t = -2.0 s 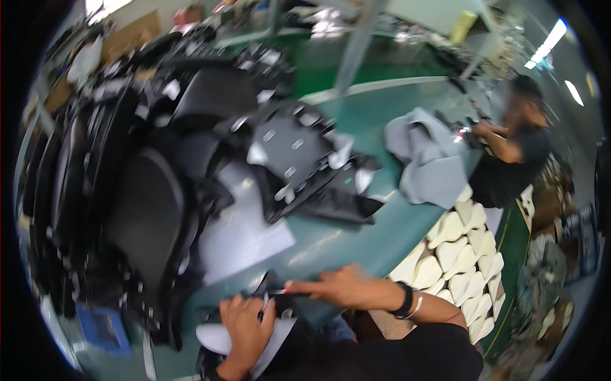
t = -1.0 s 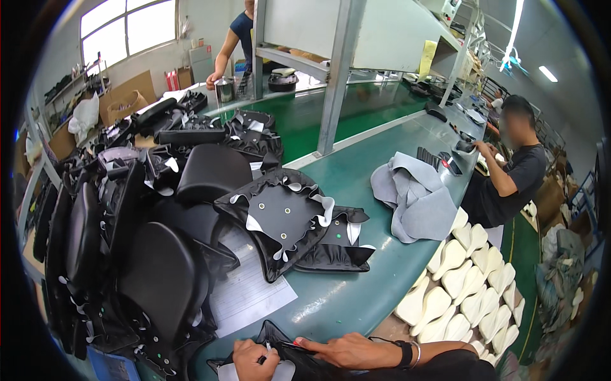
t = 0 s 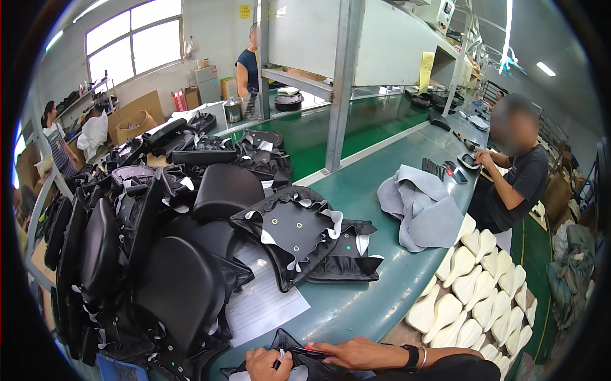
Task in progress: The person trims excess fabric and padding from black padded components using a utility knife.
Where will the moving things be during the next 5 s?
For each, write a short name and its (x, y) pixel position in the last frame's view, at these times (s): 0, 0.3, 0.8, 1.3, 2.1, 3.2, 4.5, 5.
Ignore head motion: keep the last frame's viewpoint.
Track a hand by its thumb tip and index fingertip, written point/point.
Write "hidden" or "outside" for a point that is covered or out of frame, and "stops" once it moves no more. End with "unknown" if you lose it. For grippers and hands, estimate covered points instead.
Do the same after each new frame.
red utility knife: (313, 351) (318, 348) (318, 342) (317, 343) (313, 338) (322, 351) (313, 349) (324, 357)
black padded seat: (294, 362) (296, 364) (296, 366) (299, 371) (296, 380) (284, 379) (280, 380) (276, 380)
left hand: (289, 353)/(281, 362) (290, 354)/(281, 364) (292, 354)/(281, 364) (294, 356)/(281, 354) (289, 356)/(282, 362) (258, 368)/(250, 375) outside outside
right hand: (324, 362)/(309, 341) (326, 359)/(312, 340) (321, 352)/(317, 335) (322, 352)/(316, 336) (330, 342)/(304, 327) (346, 357)/(314, 344) (330, 356)/(305, 339) (337, 363)/(314, 348)

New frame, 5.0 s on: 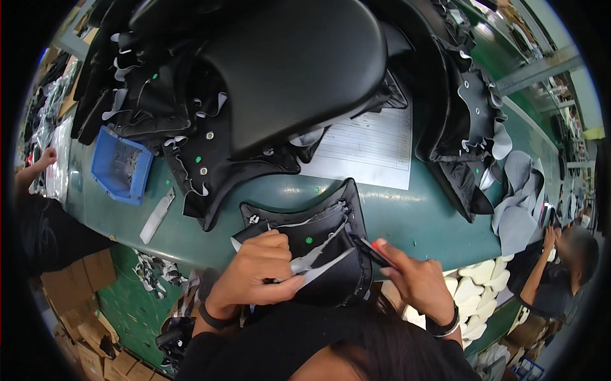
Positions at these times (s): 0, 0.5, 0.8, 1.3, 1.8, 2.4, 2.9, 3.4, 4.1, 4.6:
red utility knife: (374, 252) (371, 252) (397, 227) (363, 229) (317, 254) (211, 265) (195, 232) stops
black padded seat: (311, 248) (309, 249) (309, 249) (214, 278) hidden hidden hidden hidden hidden hidden
black and white fabric strip: (301, 265) (164, 290) hidden hidden hidden hidden hidden hidden hidden hidden
clear plastic blade case: (158, 215) (158, 215) (158, 215) (158, 215) (158, 215) (158, 215) (158, 215) (173, 242) (191, 274) (180, 269)
left hand: (301, 280)/(278, 284) (117, 317)/(134, 319) (229, 289)/(226, 283) (192, 288)/(198, 256) (276, 262)/(281, 226) (170, 251)/(206, 250) (184, 212)/(174, 205) (176, 246)/(181, 237) (202, 281)/(198, 273) (198, 260)/(198, 254)
right hand: (381, 270)/(378, 238) (385, 275)/(375, 244) (390, 234)/(391, 228) (354, 240)/(354, 219) (319, 224)/(307, 235) (257, 266)/(251, 271) (120, 172)/(109, 150) (188, 234)/(171, 209) (209, 264)/(212, 256) (209, 255)/(216, 248)

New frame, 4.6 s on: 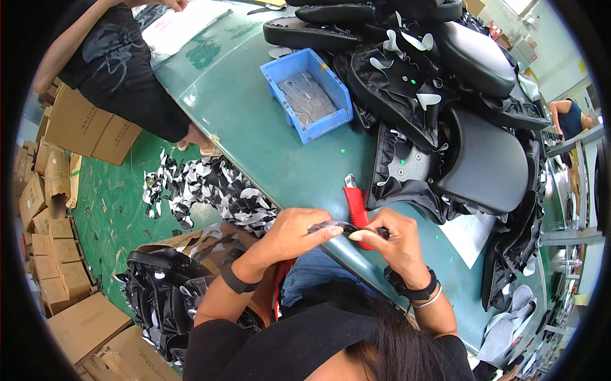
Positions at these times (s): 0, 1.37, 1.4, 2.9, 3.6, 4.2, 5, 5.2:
red utility knife: (356, 208) (356, 208) (356, 208) (375, 244) (472, 236) (494, 242) (445, 265) (451, 290)
black padded seat: (407, 171) (407, 171) (407, 171) (407, 171) (391, 169) (386, 267) (393, 268) (396, 270)
clear plastic blade case: (320, 229) (289, 148) stops
snap-off knife blade: (346, 227) (395, 234) (394, 233) hidden hidden hidden hidden hidden
left hand: (336, 231)/(326, 225) (400, 246)/(394, 249) (400, 247)/(393, 250) (372, 227)/(382, 221) (377, 157)/(352, 144) (392, 252)/(424, 239) (401, 279)/(414, 262) (403, 278)/(417, 263)
right hand: (357, 234)/(367, 233) (396, 268)/(390, 267) (398, 267)/(390, 268) (393, 285)/(382, 276) (459, 241)/(461, 223) (476, 247)/(479, 239) (445, 286)/(436, 262) (445, 312)/(441, 287)

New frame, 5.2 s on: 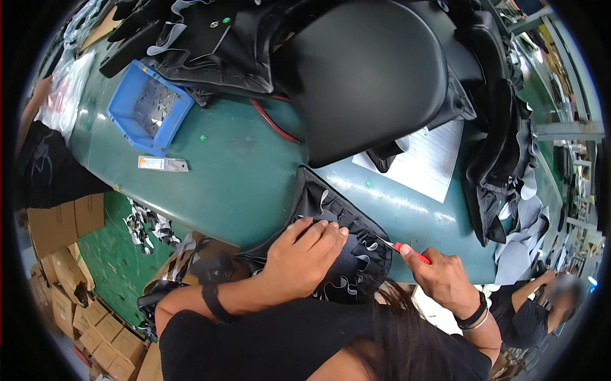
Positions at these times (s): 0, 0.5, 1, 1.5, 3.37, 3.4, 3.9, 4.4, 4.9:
red utility knife: (409, 251) (401, 256) (396, 266) (401, 267) (410, 262) (409, 259) (399, 263) (405, 255) (399, 247)
black padded seat: (325, 243) (338, 242) (328, 244) (325, 241) (320, 234) (316, 230) (324, 238) (317, 235) (327, 242)
black and white fabric strip: hidden hidden hidden (346, 219) (329, 270) (325, 273) (346, 267) (270, 247) (278, 249)
left hand: (329, 256)/(344, 231) (346, 267)/(329, 258) (375, 243)/(369, 223) (331, 196)/(318, 193) (383, 247)/(372, 239) (383, 246)/(371, 236) (395, 218)/(378, 239) (394, 236)/(378, 230) (390, 213)/(367, 225)
right hand: (419, 270)/(399, 246) (410, 278)/(402, 252) (398, 285)/(399, 261) (400, 279)/(409, 252) (412, 279)/(414, 252) (414, 277)/(414, 250) (397, 283)/(405, 257) (393, 272)/(405, 244) (384, 258)/(403, 234)

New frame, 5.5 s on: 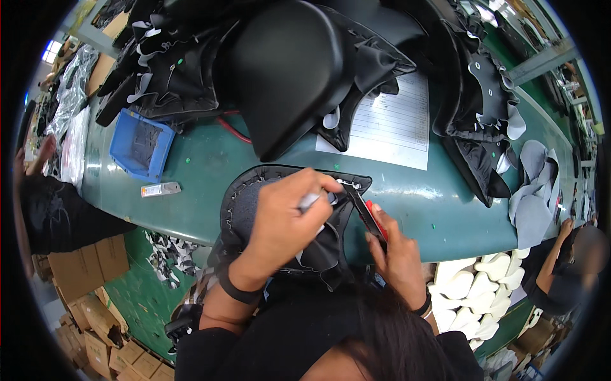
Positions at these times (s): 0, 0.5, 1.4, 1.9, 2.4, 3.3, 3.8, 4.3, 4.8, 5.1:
red utility knife: (368, 215) (367, 198) (370, 174) (380, 216) (360, 239) (361, 288) (387, 239) (369, 242) (363, 258) (371, 217)
black padded seat: (286, 221) (280, 221) (285, 218) (288, 217) (279, 214) (282, 227) (281, 241) (245, 240) (273, 241) (273, 241)
black and white fabric strip: (240, 255) (235, 266) (218, 222) (221, 216) (218, 217) (217, 224) (263, 263) (231, 211) (195, 220) hidden
left hand: (326, 198)/(317, 204) (334, 197)/(318, 203) (345, 202)/(333, 203) (344, 213)/(339, 212) (328, 188)/(327, 186) (327, 220)/(304, 223) (279, 261)/(244, 247) (203, 185)/(219, 189) (194, 209)/(209, 217) (197, 229)/(206, 230)
right hand: (369, 238)/(377, 206) (381, 218)/(366, 188) (352, 204)/(364, 170) (397, 243)/(388, 211) (358, 265)/(367, 235) (371, 305)/(366, 282) (409, 250)/(396, 229) (383, 265)/(375, 236) (362, 286)/(370, 253) (354, 235)/(362, 217)

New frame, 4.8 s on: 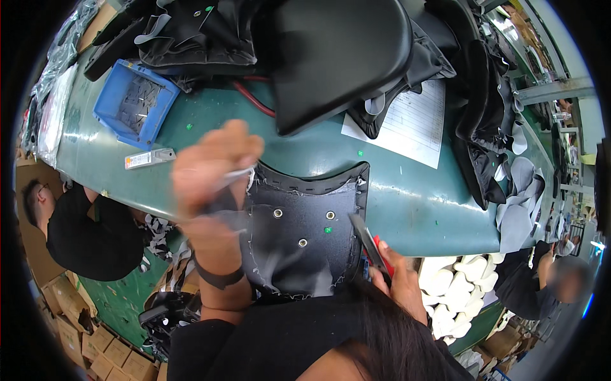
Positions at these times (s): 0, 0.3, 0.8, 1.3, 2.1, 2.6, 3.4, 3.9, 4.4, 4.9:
red utility knife: (373, 250) (388, 208) (367, 177) (359, 183) (411, 196) (388, 207) (397, 241) (392, 230) (398, 247) (392, 243)
black padded seat: (202, 33) (202, 33) (202, 33) (181, 23) (329, 231) (320, 226) (322, 225) (318, 224) (322, 243) (315, 227)
left hand: (235, 179)/(236, 193) (203, 208)/(209, 209) (53, 143)/(73, 122) (175, 21)/(187, 38) (352, 201)/(364, 179) (346, 234)/(353, 213) (360, 247)/(343, 236) (347, 211)/(325, 219) (358, 185)/(342, 186) (322, 178)/(301, 188)
right hand: (370, 277)/(382, 245) (370, 226)/(376, 208) (344, 201)/(355, 176) (344, 205)/(353, 182) (400, 208)/(404, 189) (405, 229)/(393, 195) (413, 263)/(401, 228) (410, 250)/(397, 219) (403, 263)/(403, 234) (397, 259)/(402, 226)

